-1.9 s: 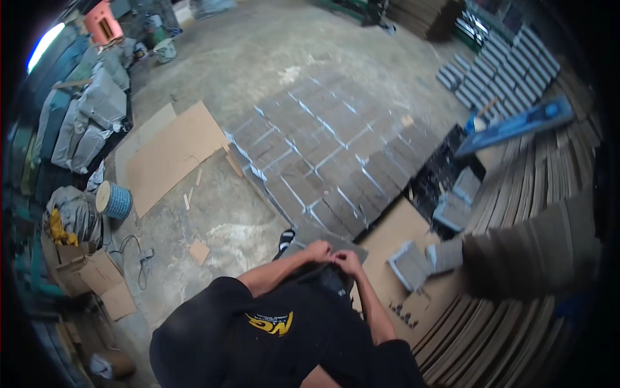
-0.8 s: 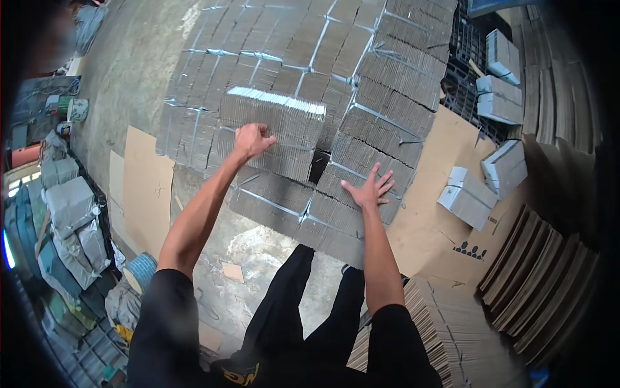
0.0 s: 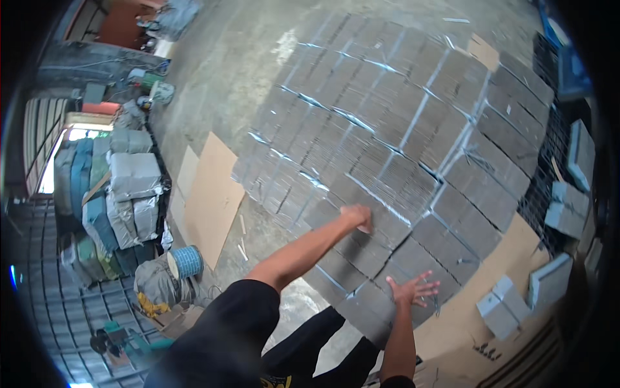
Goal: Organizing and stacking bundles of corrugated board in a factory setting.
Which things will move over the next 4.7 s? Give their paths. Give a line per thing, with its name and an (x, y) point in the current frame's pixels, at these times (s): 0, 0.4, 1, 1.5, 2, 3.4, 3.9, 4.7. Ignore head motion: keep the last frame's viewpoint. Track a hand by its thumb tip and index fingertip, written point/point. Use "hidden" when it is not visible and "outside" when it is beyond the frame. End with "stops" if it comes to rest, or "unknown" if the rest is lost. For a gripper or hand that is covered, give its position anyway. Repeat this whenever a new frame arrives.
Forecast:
strapped corrugated board bundle: (366, 215) (353, 223) (362, 230) (359, 233) (360, 230) (370, 268) stops
strapped corrugated board bundle: (504, 307) (504, 307) (504, 307) (504, 307) (504, 307) (504, 307) (501, 311) (530, 376)
left hand: (362, 227)/(361, 222) (358, 235)/(354, 230) (370, 198)/(356, 188) (369, 205)/(356, 188) (369, 207)/(355, 191) (502, 328)/(513, 315) (501, 319)/(506, 310) unknown

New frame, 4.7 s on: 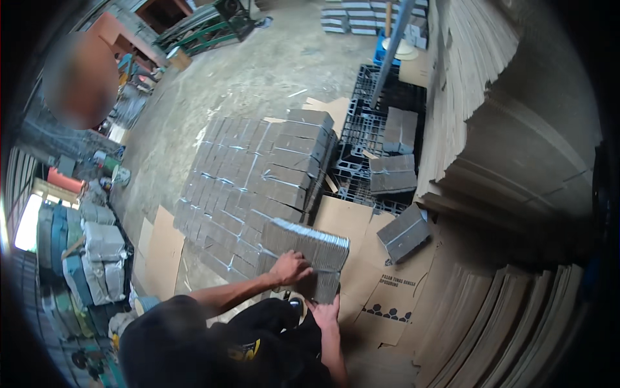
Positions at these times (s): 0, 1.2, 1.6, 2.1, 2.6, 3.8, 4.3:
strapped corrugated board bundle: (304, 260) (296, 213) (272, 244) (269, 314) (299, 327) (291, 312) (294, 307)
left hand: (312, 272)/(305, 268) (301, 216)/(301, 199) (272, 241)/(268, 231) (266, 306)/(263, 303) (299, 331)/(302, 334) (293, 317)/(293, 318) (300, 316)/(298, 320)
right hand: (337, 293)/(324, 285) (356, 214)/(346, 222) (359, 235)/(363, 231) (373, 253)/(375, 244) (358, 243)/(358, 234) (385, 245)/(387, 236) (378, 239)/(378, 228)

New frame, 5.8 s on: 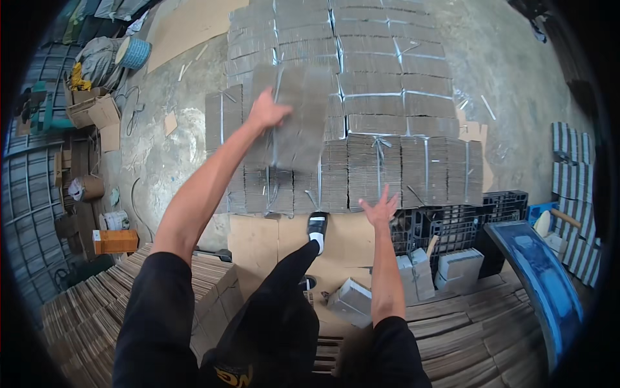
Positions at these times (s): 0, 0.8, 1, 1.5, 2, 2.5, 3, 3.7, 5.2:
strapped corrugated board bundle: (286, 116) (320, 101) (320, 104) (325, 101) stops
strapped corrugated board bundle: (352, 302) (352, 302) (352, 302) (352, 302) (352, 302) (352, 302) (359, 300) (351, 310) (421, 253)
strapped corrugated board bundle: (415, 277) (415, 277) (415, 277) (415, 277) (415, 277) (415, 277) (414, 274) (408, 280) (360, 105)
left hand: (292, 111)/(280, 95) (327, 101)/(307, 87) (328, 108)/(305, 92) (338, 98)/(324, 71) (353, 89)/(345, 75) (340, 185)/(337, 163) (410, 287)/(421, 282) (419, 295)/(417, 289) (381, 109)/(363, 86)
right hand: (359, 203)/(388, 185) (347, 202)/(384, 184) (346, 201)/(383, 183) (349, 203)/(385, 185) (346, 203)/(383, 188) (361, 202)/(390, 193) (356, 291)/(355, 303) (352, 316)/(350, 317) (425, 267)/(429, 266)

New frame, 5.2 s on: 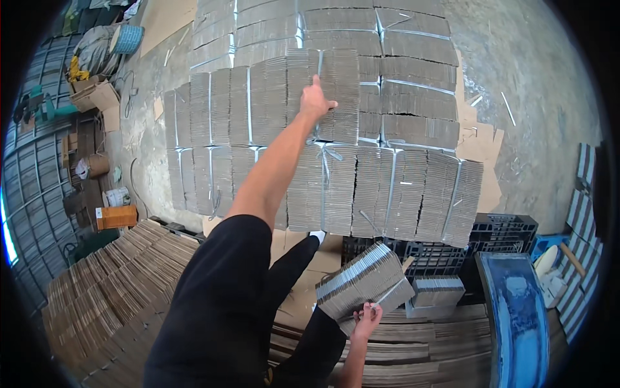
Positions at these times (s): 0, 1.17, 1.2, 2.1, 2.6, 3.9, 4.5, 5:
strapped corrugated board bundle: (365, 289) (404, 66) (403, 69) (387, 97) (394, 97) stops
strapped corrugated board bundle: (437, 294) (437, 294) (437, 294) (437, 294) (437, 294) (433, 292) (522, 127) (460, 105)
left hand: (336, 106)/(313, 77) (327, 124)/(308, 98) (329, 124)/(311, 98) (320, 128)/(300, 104) (307, 123)/(289, 101) (337, 133)/(329, 113) (355, 140)/(346, 116) unknown
right hand: (366, 306)/(372, 305) (409, 69)/(417, 61) (404, 72)/(412, 63) (401, 109)/(429, 107) (417, 140)/(453, 132) (449, 306)/(441, 308) (537, 146)/(539, 140) (463, 110)/(469, 100)

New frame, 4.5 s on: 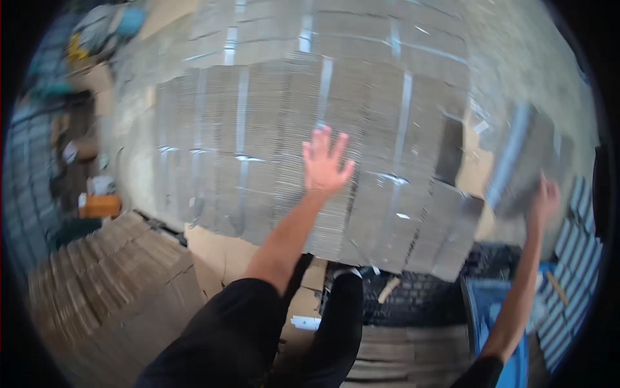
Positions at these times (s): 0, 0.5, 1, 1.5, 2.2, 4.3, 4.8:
strapped corrugated board bundle: (528, 163) (467, 133) (467, 130) (466, 138) (466, 138) hidden hidden
right hand: (540, 182)/(542, 176) (468, 137)/(475, 127) (483, 135)/(501, 128) (478, 146)/(484, 144) (478, 311)/(486, 303) unknown

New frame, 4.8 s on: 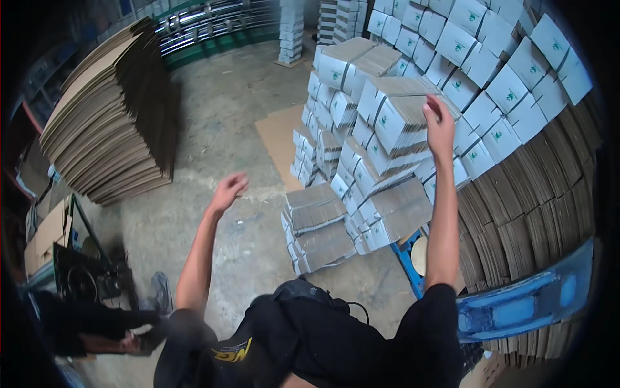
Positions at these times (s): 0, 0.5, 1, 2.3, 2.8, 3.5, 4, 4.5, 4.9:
strapped white carton bundle: (402, 110) (414, 119) (412, 124) (393, 138) (226, 365) (163, 336) (190, 363) outside outside
strapped white carton bundle: (356, 64) (369, 65) (369, 71) (359, 69) (307, 127) (312, 373) outside outside outside
left hand: (245, 181)/(247, 174) (371, 57)/(372, 51) (383, 50)/(384, 49) (371, 41)/(363, 40) (339, 116)/(335, 108) (312, 382)/(322, 383) outside outside outside
right hand: (425, 112)/(428, 102) (411, 99)/(422, 107) (430, 96)/(433, 96) (418, 133)/(417, 137) (227, 359)/(230, 362) (163, 342)/(165, 340) (186, 380)/(183, 373) outside outside

